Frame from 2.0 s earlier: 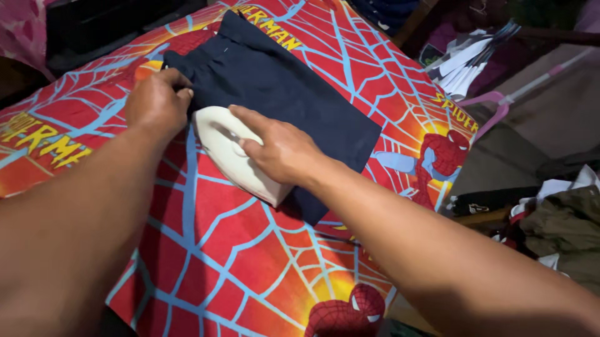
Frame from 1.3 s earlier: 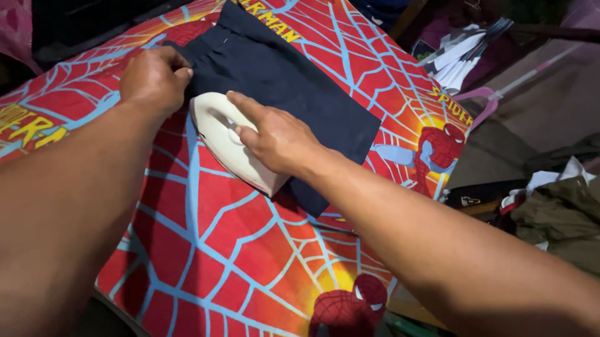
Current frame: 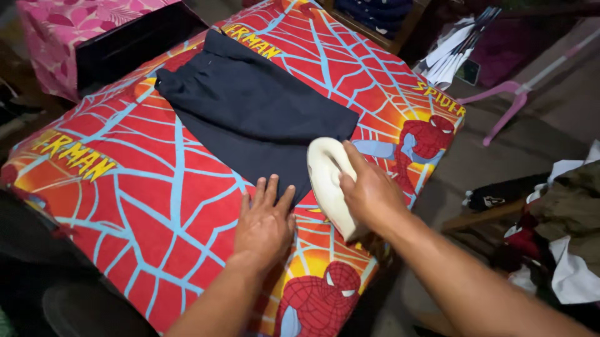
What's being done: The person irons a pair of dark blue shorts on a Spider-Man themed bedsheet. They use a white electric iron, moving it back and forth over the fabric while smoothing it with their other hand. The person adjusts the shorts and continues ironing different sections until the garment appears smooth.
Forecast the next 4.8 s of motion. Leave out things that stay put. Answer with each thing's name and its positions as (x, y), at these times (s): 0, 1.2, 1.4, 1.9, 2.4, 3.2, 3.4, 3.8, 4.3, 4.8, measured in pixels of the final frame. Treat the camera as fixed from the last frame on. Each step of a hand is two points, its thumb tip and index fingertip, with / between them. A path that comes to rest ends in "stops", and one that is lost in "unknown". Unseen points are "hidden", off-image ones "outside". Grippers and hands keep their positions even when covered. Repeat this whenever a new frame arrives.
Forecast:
white electric iron: (335, 187) (331, 201) (318, 193) (312, 187) (293, 178) (314, 177) (341, 173) (365, 106) (394, 38) (373, 24)
left hand: (292, 216)/(290, 186) (279, 237)/(266, 212) (280, 240)/(265, 216) (272, 236)/(260, 216) (267, 234)/(254, 213) (276, 213)/(261, 199) (292, 199)/(278, 187) (332, 144)/(315, 132) (411, 85)/(398, 85) (400, 56)/(386, 59)
right hand: (341, 177)/(349, 142) (343, 198)/(326, 160) (327, 189)/(309, 154) (320, 180)/(304, 144) (298, 171)/(286, 136) (330, 170)/(301, 140) (367, 161)/(335, 140) (401, 99)/(389, 96) (402, 61)/(402, 45) (386, 53)/(383, 33)

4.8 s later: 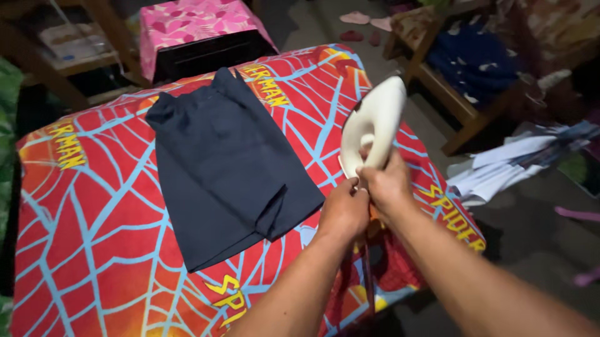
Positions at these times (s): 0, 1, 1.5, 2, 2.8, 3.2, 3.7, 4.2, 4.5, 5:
white electric iron: (371, 131) (358, 163) stops
dark blue shorts: (228, 168) (223, 162) (226, 163) (224, 170) (231, 178) (233, 185) (232, 184) (214, 163) (211, 162) (195, 158)
left hand: (363, 184)/(357, 177) (281, 199)/(271, 181) (199, 239)/(193, 240) (179, 243)/(166, 249) (179, 249)/(167, 259) (166, 272)/(158, 258) (165, 301)/(175, 271) (128, 266)/(126, 245) (92, 232)/(81, 213) outside
right hand: (359, 171)/(366, 147) (298, 203)/(298, 196) (292, 191)/(299, 178) (296, 192)/(311, 183) (302, 208)/(315, 208) (303, 229)/(318, 223) (311, 231)/(307, 218) (307, 200)/(301, 187) (298, 149)/(295, 145) (302, 68)/(300, 71)

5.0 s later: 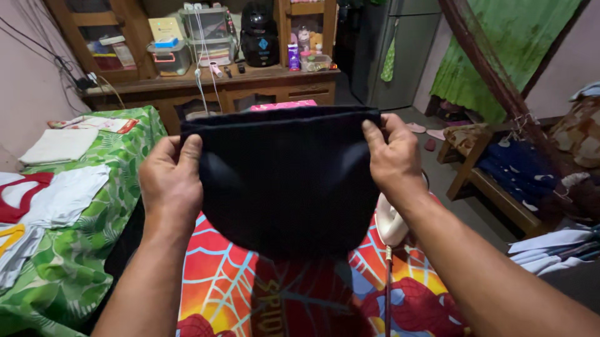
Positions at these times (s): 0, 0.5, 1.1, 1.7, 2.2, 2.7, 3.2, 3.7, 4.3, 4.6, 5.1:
dark blue shorts: (284, 183) (283, 196) (299, 194) (292, 168) (285, 178) (285, 185) (290, 220) (289, 219) (283, 213) (288, 220) (284, 244)
left hand: (197, 137)/(199, 145) (201, 133)/(201, 147) (239, 146)/(243, 147) (237, 120)/(235, 121) (264, 201)/(253, 213) (261, 220)/(262, 227) (260, 266)/(264, 268) (265, 272)/(261, 278) (288, 242)/(272, 217) (262, 260)/(231, 261) (228, 270)/(213, 279)
right hand: (365, 123)/(364, 126) (341, 121)/(345, 128) (344, 118)/(342, 125) (343, 124)/(346, 119) (330, 191)/(337, 199) (334, 212)/(337, 221) (348, 235)/(346, 251) (345, 247)/(342, 254) (316, 227)/(326, 206) (336, 237)/(358, 234) (315, 289)/(327, 298)

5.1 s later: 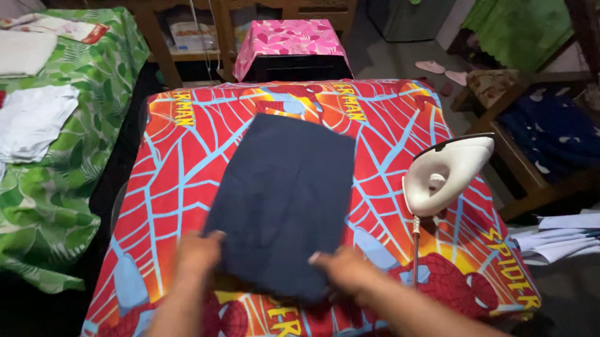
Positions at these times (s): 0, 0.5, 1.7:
dark blue shorts: (283, 206) (265, 221) (257, 216)
left hand: (219, 229)/(202, 236) (209, 261)/(178, 270) (175, 233)/(148, 237)
right hand: (314, 258)/(325, 265) (333, 197)/(343, 210) (280, 161)/(286, 145)

